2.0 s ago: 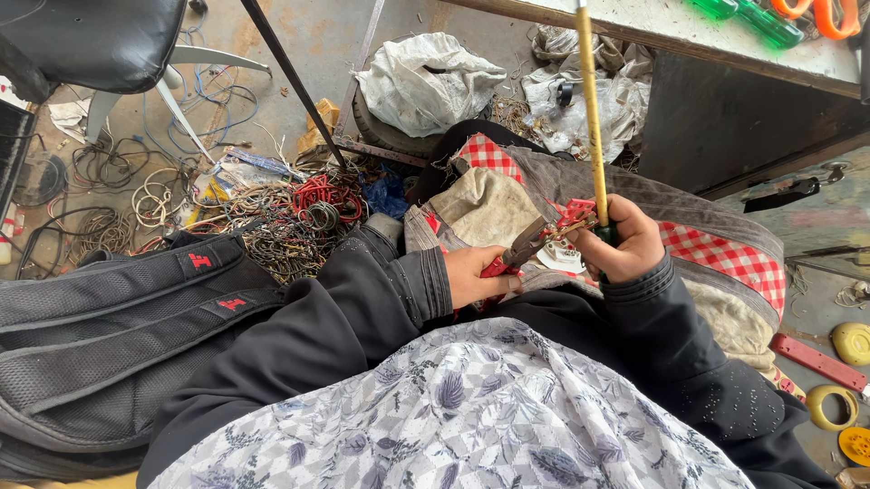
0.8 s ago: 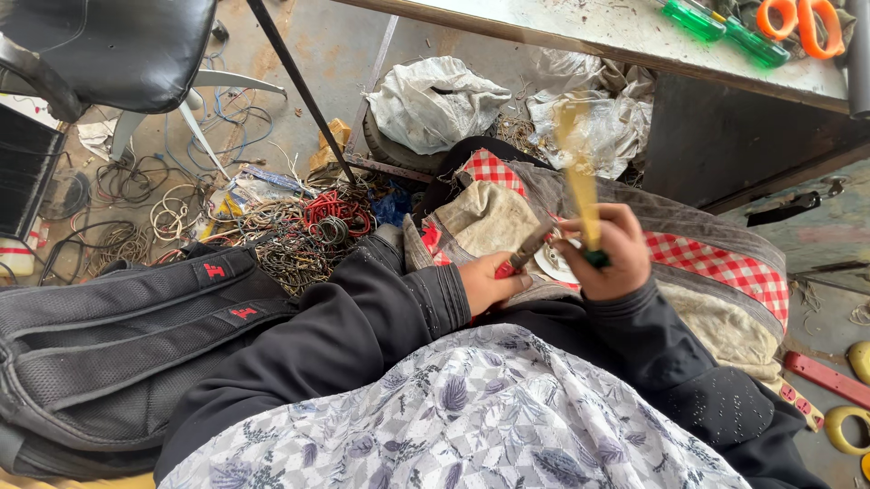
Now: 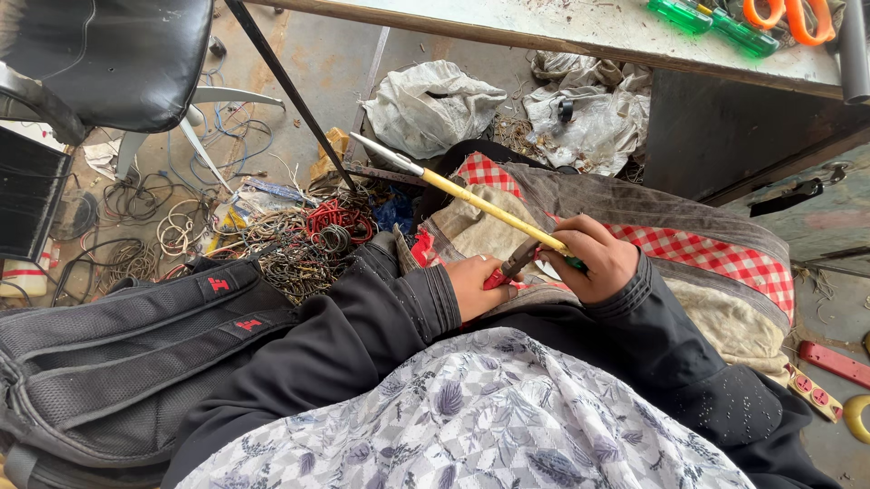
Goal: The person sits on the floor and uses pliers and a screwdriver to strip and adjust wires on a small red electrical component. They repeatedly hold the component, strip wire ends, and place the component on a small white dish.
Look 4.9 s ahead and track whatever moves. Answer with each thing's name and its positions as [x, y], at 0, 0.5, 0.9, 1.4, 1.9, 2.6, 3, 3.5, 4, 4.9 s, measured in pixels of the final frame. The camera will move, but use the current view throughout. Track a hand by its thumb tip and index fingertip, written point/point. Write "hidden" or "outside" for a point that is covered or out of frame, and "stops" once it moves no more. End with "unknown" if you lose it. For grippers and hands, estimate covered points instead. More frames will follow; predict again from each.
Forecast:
red-handled pliers: [510, 266] [510, 263] [459, 204] [450, 202] [451, 204] [451, 195] [449, 199] [448, 199] [443, 199] [441, 194]
long yellow screwdriver with green handle: [478, 204] [481, 200] [571, 241] [563, 292] [560, 280] [560, 281] [564, 279] [564, 278] [554, 282] [574, 291]
small red electrical component: [546, 242] [547, 237] [492, 168] [484, 160] [488, 160] [485, 161] [483, 164] [483, 165] [474, 159] [472, 157]
left hand: [515, 294]/[510, 280] [520, 286]/[514, 280] [490, 241]/[473, 234] [480, 234]/[466, 220] [481, 236]/[467, 224] [463, 223]/[451, 203] [459, 224]/[449, 205] [462, 229]/[445, 197] [461, 229]/[453, 214] [460, 226]/[450, 213]
right hand: [544, 257]/[552, 238] [543, 251]/[554, 233] [628, 336]/[611, 295] [631, 361]/[594, 339] [630, 353]/[591, 334] [627, 352]/[592, 335] [614, 352]/[604, 311] [618, 364]/[611, 316] [606, 361]/[589, 318] [648, 362]/[610, 329]

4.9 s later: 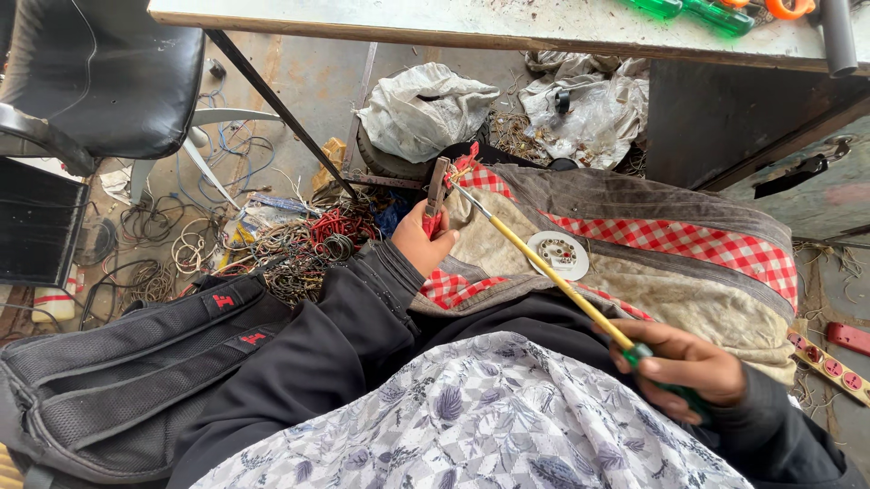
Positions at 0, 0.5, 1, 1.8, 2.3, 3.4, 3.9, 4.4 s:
red-handled pliers: [434, 204] [433, 204] [440, 209] [426, 200] [429, 201] [441, 225] stops
long yellow screwdriver with green handle: [571, 293] [556, 270] [627, 273] [563, 280] [564, 277] stops
left hand: [455, 234]/[444, 222] [453, 232]/[441, 223] [461, 233]/[450, 220] [459, 228]/[445, 220] [461, 231]/[447, 223] [467, 244]/[454, 237] stops
right hand: [650, 363]/[610, 330] [615, 344]/[607, 302] [683, 351]/[641, 310] [656, 344]/[620, 320] [649, 345]/[618, 314] [636, 341]/[615, 305] stops

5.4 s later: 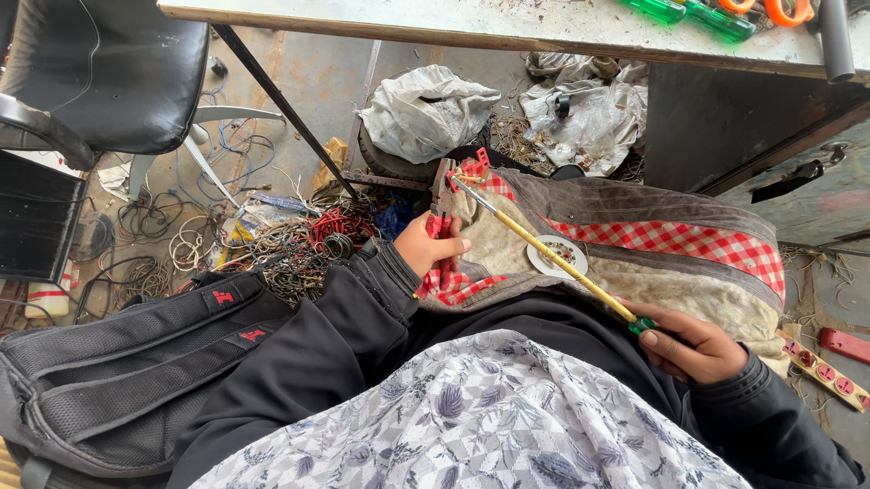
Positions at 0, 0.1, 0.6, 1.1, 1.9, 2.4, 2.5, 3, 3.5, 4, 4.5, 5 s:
red-handled pliers: [442, 220] [443, 223] [443, 222] [441, 222] [439, 219] [438, 217] [435, 207] [432, 206] [429, 204] [428, 206] [428, 205] [435, 206]
small red electrical component: [474, 168] [476, 169] [474, 169] [473, 169] [471, 169] [469, 168] [464, 168] [455, 171] [454, 166] [452, 169] [452, 170] [459, 173]
left hand: [466, 243]/[454, 234] [467, 246]/[456, 237] [468, 245]/[455, 236] [467, 245]/[454, 235] [465, 240]/[453, 231] [463, 240]/[451, 230] [458, 238]/[448, 225] [447, 235]/[439, 223] stops
right hand: [651, 338]/[625, 306] [651, 337]/[623, 305] [643, 333]/[618, 302] [649, 336]/[623, 305] [651, 339]/[626, 306] [652, 338]/[626, 306] [651, 338]/[624, 306] [633, 342]/[620, 297] [634, 355]/[611, 319] [625, 351]/[616, 310] [633, 333]/[624, 294] [633, 340]/[629, 305]

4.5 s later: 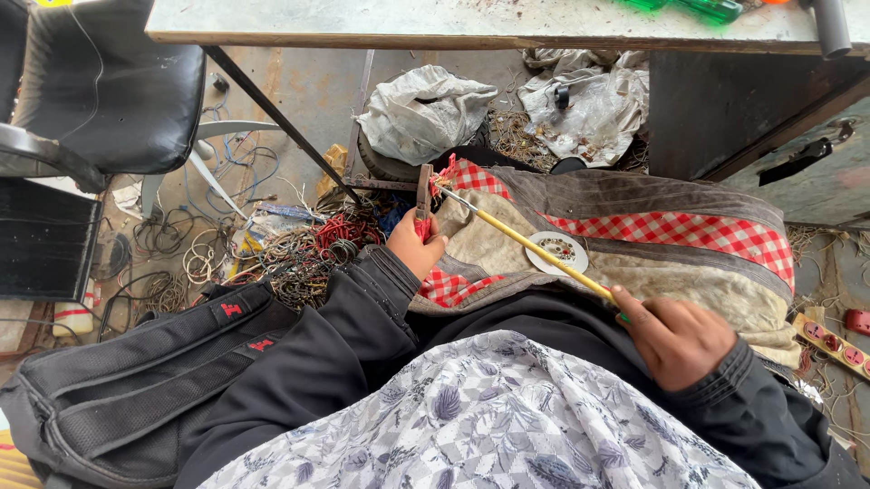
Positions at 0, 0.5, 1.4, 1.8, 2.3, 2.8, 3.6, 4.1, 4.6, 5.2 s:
red-handled pliers: [423, 208] [430, 209] [426, 210] [429, 212] [428, 221] [482, 270] [490, 282] [485, 285] [493, 285] [492, 285]
long yellow screwdriver with green handle: [557, 262] [563, 270] [576, 259] [571, 263] [611, 276] [610, 292] [692, 325] stops
small red electrical component: [444, 173] [452, 175] [450, 175] [454, 177] [449, 174] [527, 230] [523, 260] stops
left hand: [444, 238]/[433, 228] [447, 239]/[437, 227] [448, 239]/[438, 227] [449, 240]/[439, 227] [454, 243]/[443, 235] [498, 303]/[492, 286] [505, 327]/[497, 310] stops
right hand: [632, 328]/[620, 289] [632, 334]/[627, 299] [654, 313]/[658, 280] [645, 313]/[654, 293] [669, 307]/[677, 288] [664, 296]/[663, 275] [526, 269]/[530, 256] [534, 264]/[535, 252] [517, 270]/[519, 258] [520, 271]/[524, 256]

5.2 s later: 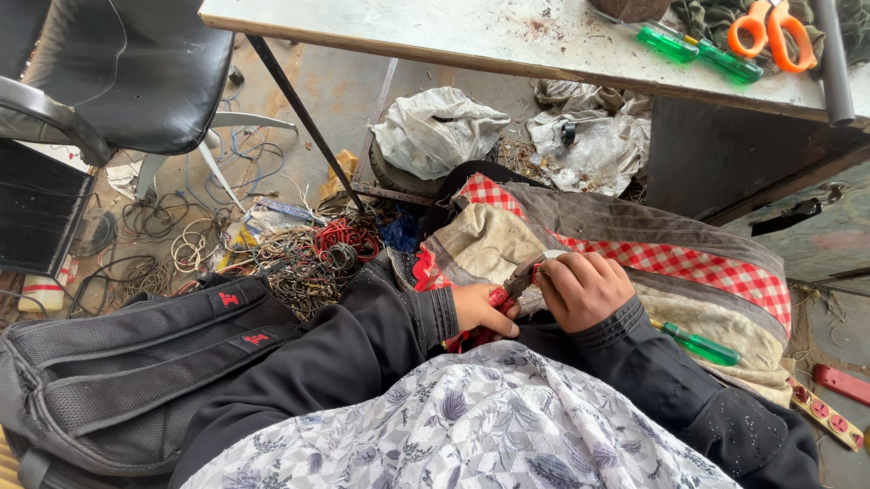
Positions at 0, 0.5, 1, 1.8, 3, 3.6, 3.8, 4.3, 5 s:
red-handled pliers: [506, 292] [506, 290] [506, 290] [509, 295] [508, 295] [508, 295] [504, 290] [493, 264] [487, 251]
small red electrical component: [538, 273] [539, 273] hidden hidden [543, 272] [544, 271] [550, 263] [540, 292] [525, 289]
left hand: [516, 334]/[504, 322] [517, 333]/[503, 323] [517, 334]/[504, 324] [515, 339]/[509, 324] [515, 339]/[505, 326] [516, 336]/[502, 325] [515, 330]/[503, 321] [517, 293]/[504, 284] [515, 277]/[499, 273]
right hand: [540, 279]/[546, 265] [542, 281]/[543, 267] [540, 282]/[540, 268] [544, 285]/[541, 275] [546, 289]/[545, 272] [549, 287]/[545, 269] [556, 285]/[554, 274] [562, 284]/[558, 273] [569, 267]/[554, 262]

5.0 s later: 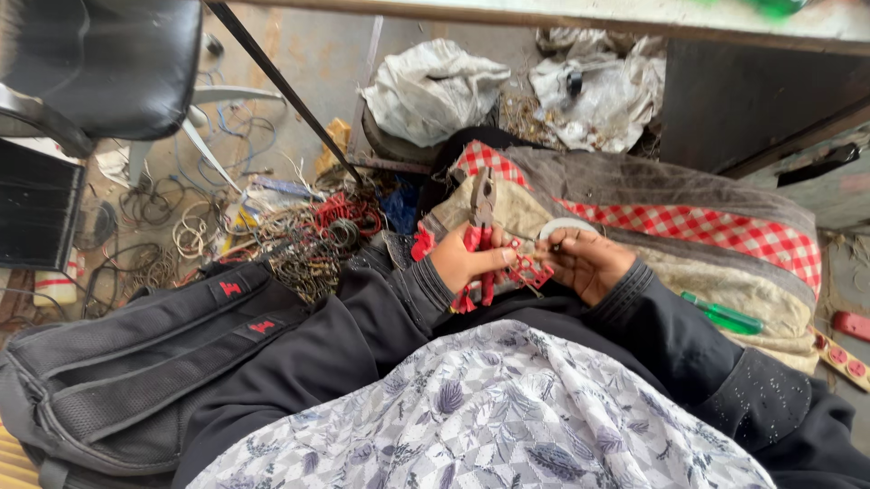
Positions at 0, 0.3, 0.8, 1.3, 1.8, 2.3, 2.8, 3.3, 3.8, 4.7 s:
red-handled pliers: [478, 228] [476, 216] [470, 217] [463, 207] [460, 197] [468, 207] [467, 211] [463, 210] [497, 245] [495, 245]
small red electrical component: [527, 268] [527, 268] [527, 268] [527, 268] [527, 268] [526, 236] [522, 220] [509, 234] [524, 195] [526, 208]
left hand: [509, 254]/[493, 250] [507, 241]/[493, 233] [503, 239]/[488, 237] [492, 228]/[480, 223] [496, 219]/[489, 222] [501, 230]/[486, 224] [504, 234]/[484, 231] [501, 235]/[484, 229] [521, 286]/[519, 258] [514, 283]/[507, 265]
right hand: [568, 238]/[551, 234] [591, 237]/[563, 210] [705, 46]/[686, 17] unknown

